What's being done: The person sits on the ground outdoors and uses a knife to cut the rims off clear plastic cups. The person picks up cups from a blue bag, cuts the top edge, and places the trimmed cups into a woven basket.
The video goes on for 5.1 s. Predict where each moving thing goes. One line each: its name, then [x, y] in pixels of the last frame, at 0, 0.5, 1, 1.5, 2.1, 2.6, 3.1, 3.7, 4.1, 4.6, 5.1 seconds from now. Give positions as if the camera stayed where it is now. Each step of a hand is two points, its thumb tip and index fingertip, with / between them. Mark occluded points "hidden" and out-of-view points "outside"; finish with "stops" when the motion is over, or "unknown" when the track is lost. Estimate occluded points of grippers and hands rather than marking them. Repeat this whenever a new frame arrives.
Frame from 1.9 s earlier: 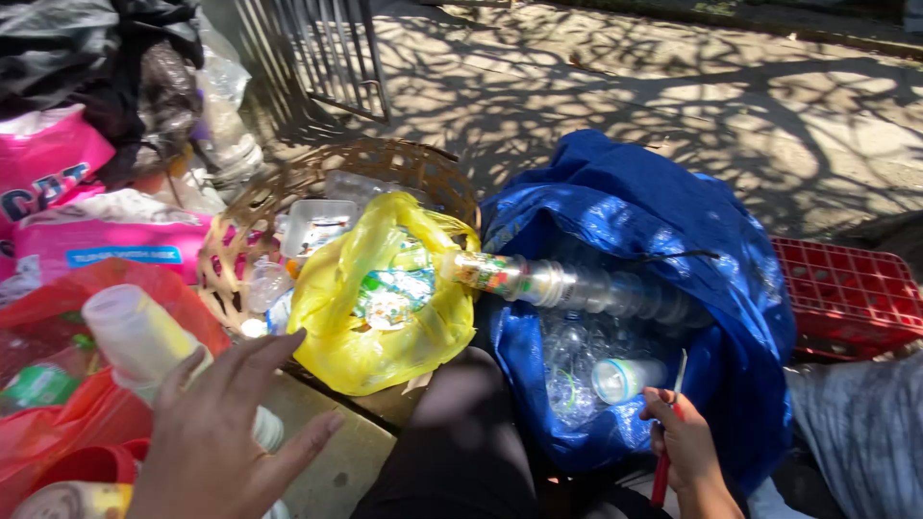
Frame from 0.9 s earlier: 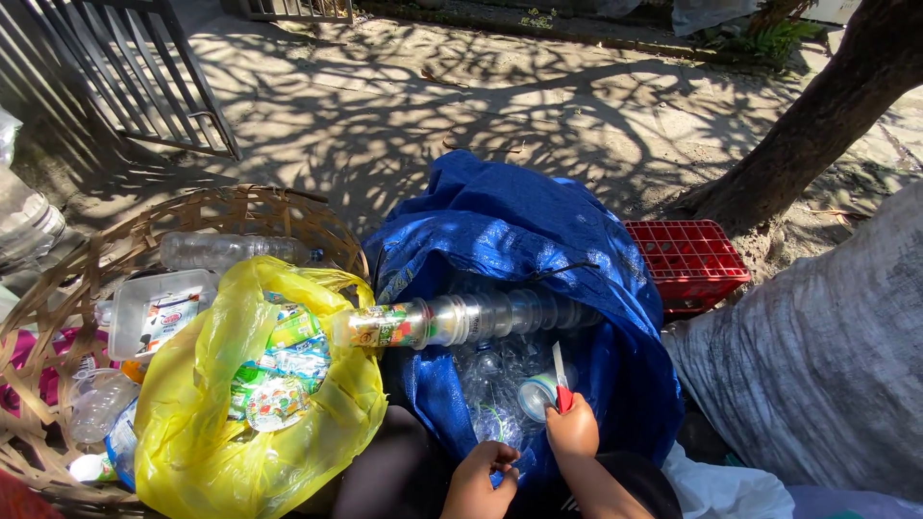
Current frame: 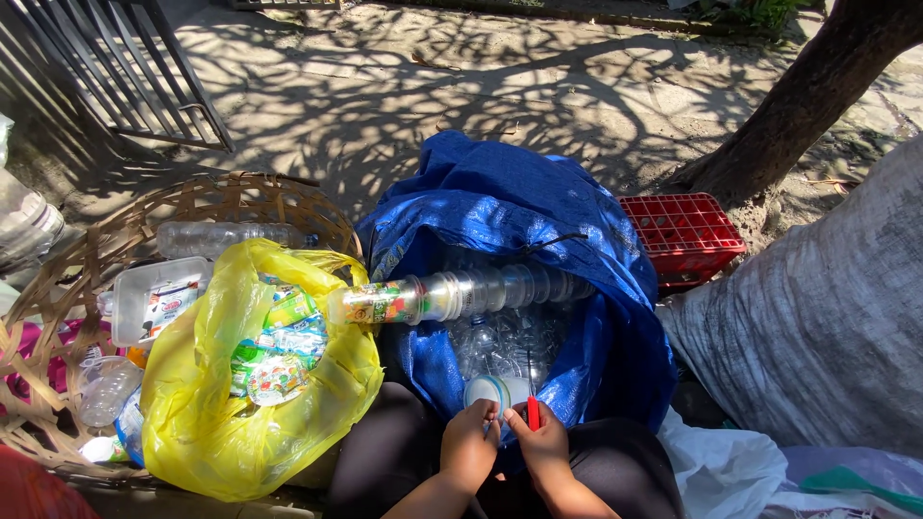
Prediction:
red-handled knife: [532, 404] [521, 399] [507, 399] [545, 404] [527, 427] [505, 443] [532, 445] [547, 442] [543, 442] [533, 436] [542, 441]
clear plastic cup: hidden hidden hidden [488, 399] [467, 397] [480, 403] [489, 421] [498, 447] [491, 421] stops
short stack of whitish plastic cups: [498, 395] [498, 392] [495, 394] [524, 365] stops
left hand: [496, 428]/[496, 413] [489, 420]/[495, 413] [484, 422]/[486, 416] [465, 403]/[468, 394] [487, 417]/[451, 380] [480, 413]/[465, 377] [496, 436]/[491, 403] [504, 478]/[505, 424] [499, 448]/[488, 394] [504, 444]/[484, 381] [509, 453]/[493, 394]
right hand: [508, 414]/[511, 414] [497, 411]/[512, 412] [496, 414]/[506, 408] [531, 394]/[525, 384] [528, 398]/[501, 395] [510, 460]/[495, 434] [536, 459]/[516, 435] [548, 456]/[527, 433] [547, 456]/[522, 422] [537, 449]/[515, 423] [543, 453]/[524, 422]

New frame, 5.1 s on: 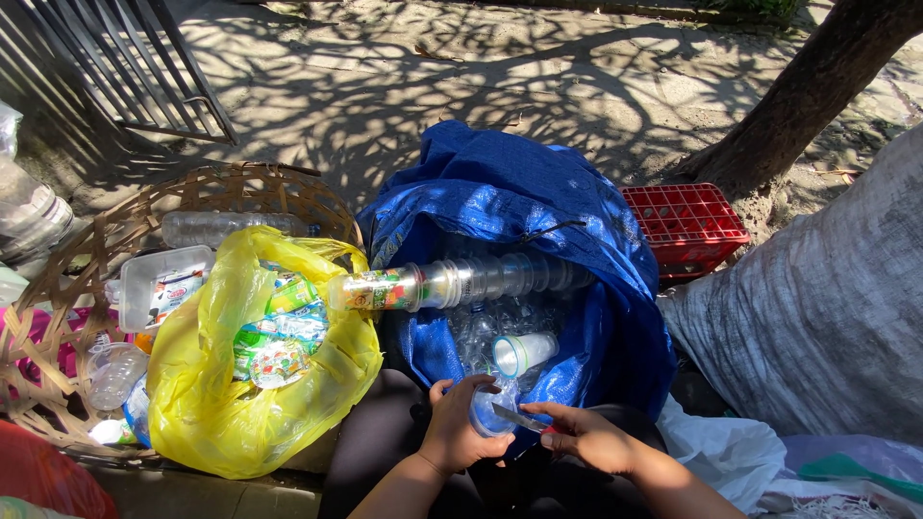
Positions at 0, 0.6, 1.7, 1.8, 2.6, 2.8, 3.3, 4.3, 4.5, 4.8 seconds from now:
red-handled knife: [542, 428] [549, 432] [533, 419] [536, 412] [548, 403] [519, 421] [515, 420] [499, 404] stops
clear plastic cup: [493, 411] [495, 421] [485, 403] [485, 406] [478, 418] [477, 425] [477, 424] [473, 412] stops
left hand: [509, 440]/[494, 382] [507, 453]/[503, 395] [502, 426]/[485, 375] [502, 427]/[489, 376] [482, 401]/[481, 374] [473, 387]/[480, 375] [470, 382]/[483, 379] [479, 394]/[462, 371] [484, 396]/[467, 372] [491, 399]/[465, 373]
right hand: [543, 439]/[524, 410] [552, 445]/[527, 418] [538, 429]/[516, 402] [542, 420]/[519, 391] [549, 403]/[532, 375] [520, 424]/[511, 379] [512, 424]/[503, 383] [499, 409]/[498, 369] stops

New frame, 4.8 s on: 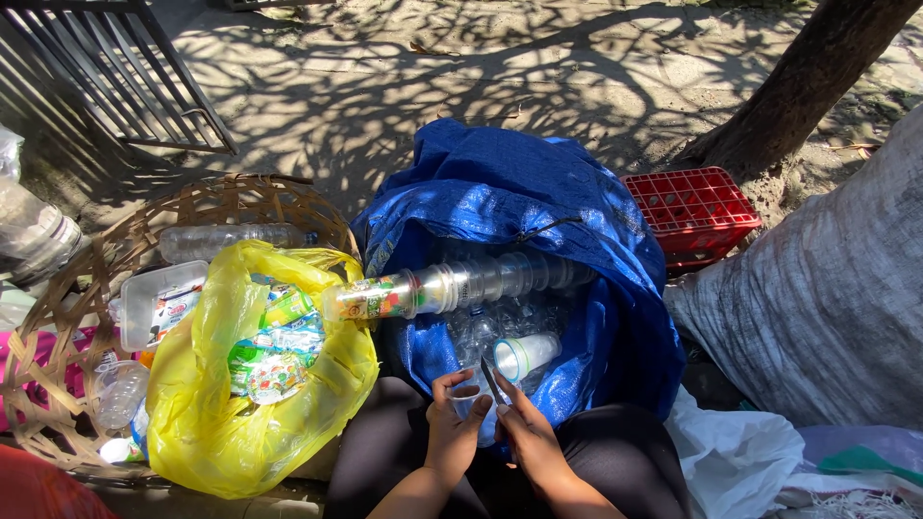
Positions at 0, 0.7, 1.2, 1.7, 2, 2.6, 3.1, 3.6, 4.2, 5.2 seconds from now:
red-handled knife: [502, 405] [506, 414] [507, 416] [508, 414] [509, 416] [513, 419] [518, 421] [501, 410] [511, 415] [515, 427]

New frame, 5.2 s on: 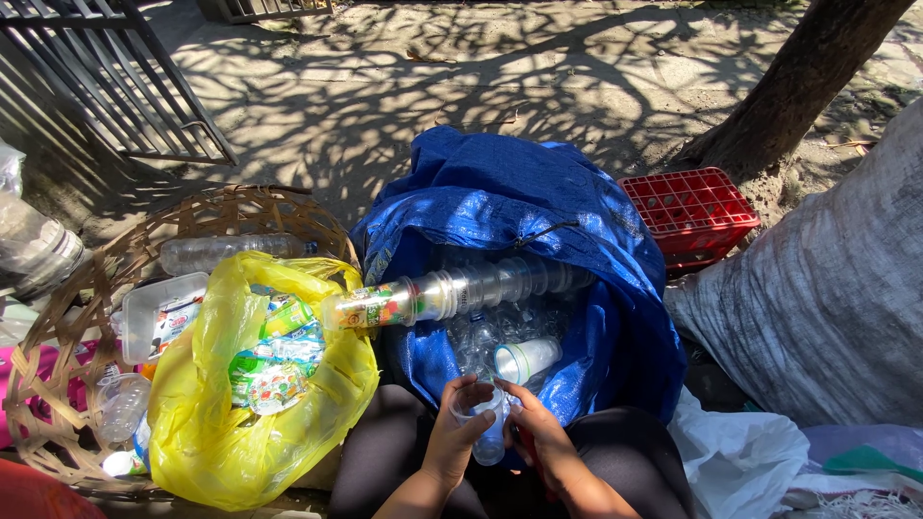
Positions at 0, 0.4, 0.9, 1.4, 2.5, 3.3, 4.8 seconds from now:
red-handled knife: [516, 430] [519, 429] [519, 429] [523, 431] [507, 413] [510, 415] [512, 424]
left hand: [491, 418]/[475, 379] [490, 419]/[477, 378] [490, 422]/[478, 378] [486, 418]/[477, 378] [483, 414]/[470, 372] [496, 415]/[456, 368] [480, 405]/[457, 371]

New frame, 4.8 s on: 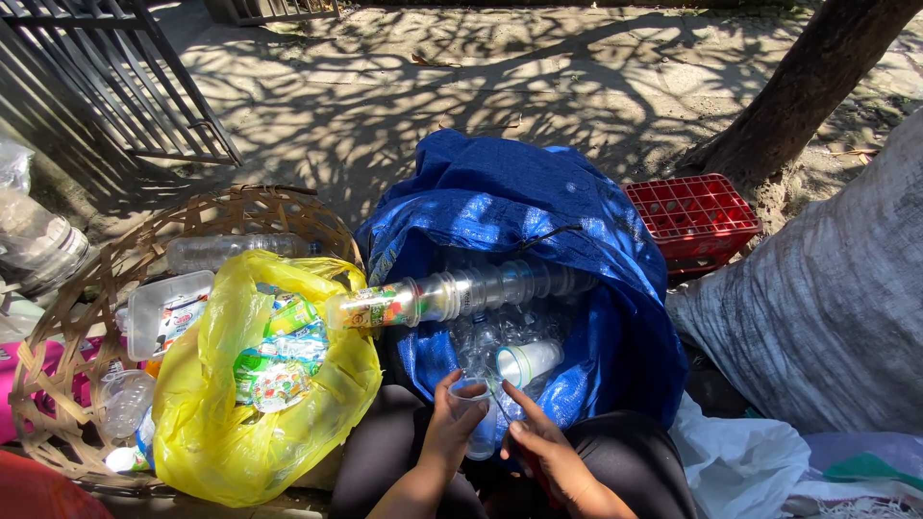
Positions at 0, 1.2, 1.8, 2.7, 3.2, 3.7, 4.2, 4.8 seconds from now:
left hand: [481, 408]/[459, 374] [484, 410]/[480, 392] [470, 396]/[477, 396] [488, 415]/[473, 382] [499, 420]/[472, 380] [499, 417]/[474, 379] [497, 419]/[479, 382] [502, 424]/[482, 383]
right hand: [511, 424]/[505, 384] [510, 422]/[498, 393] [506, 423]/[497, 390] [508, 427]/[504, 388] [515, 419]/[505, 390] [515, 415]/[507, 387] [520, 411]/[505, 388] [521, 408]/[504, 388]

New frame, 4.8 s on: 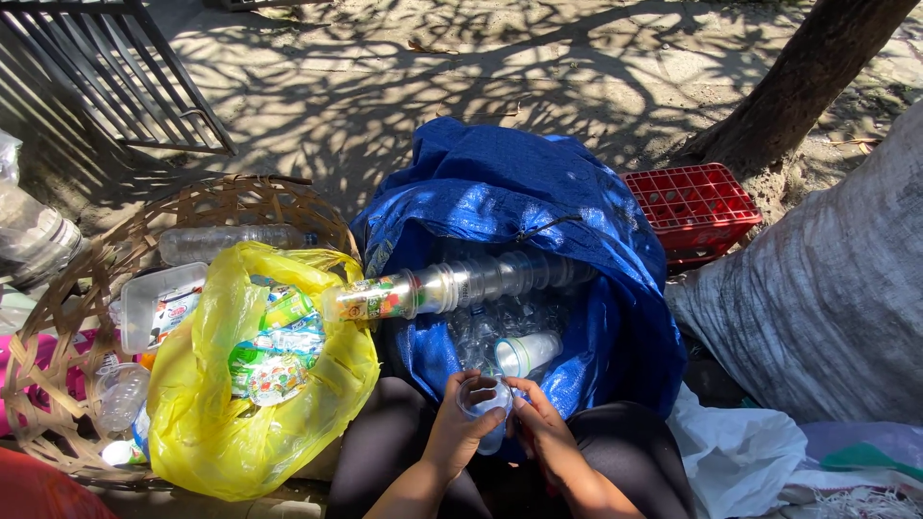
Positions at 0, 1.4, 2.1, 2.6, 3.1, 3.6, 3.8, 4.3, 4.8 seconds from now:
left hand: [500, 415]/[480, 374] [493, 410]/[471, 377] [489, 410]/[482, 376] [483, 404]/[475, 372] [488, 407]/[478, 373] [492, 412]/[486, 376] [492, 415]/[488, 378] [486, 403]/[476, 377] [492, 413]/[483, 379]

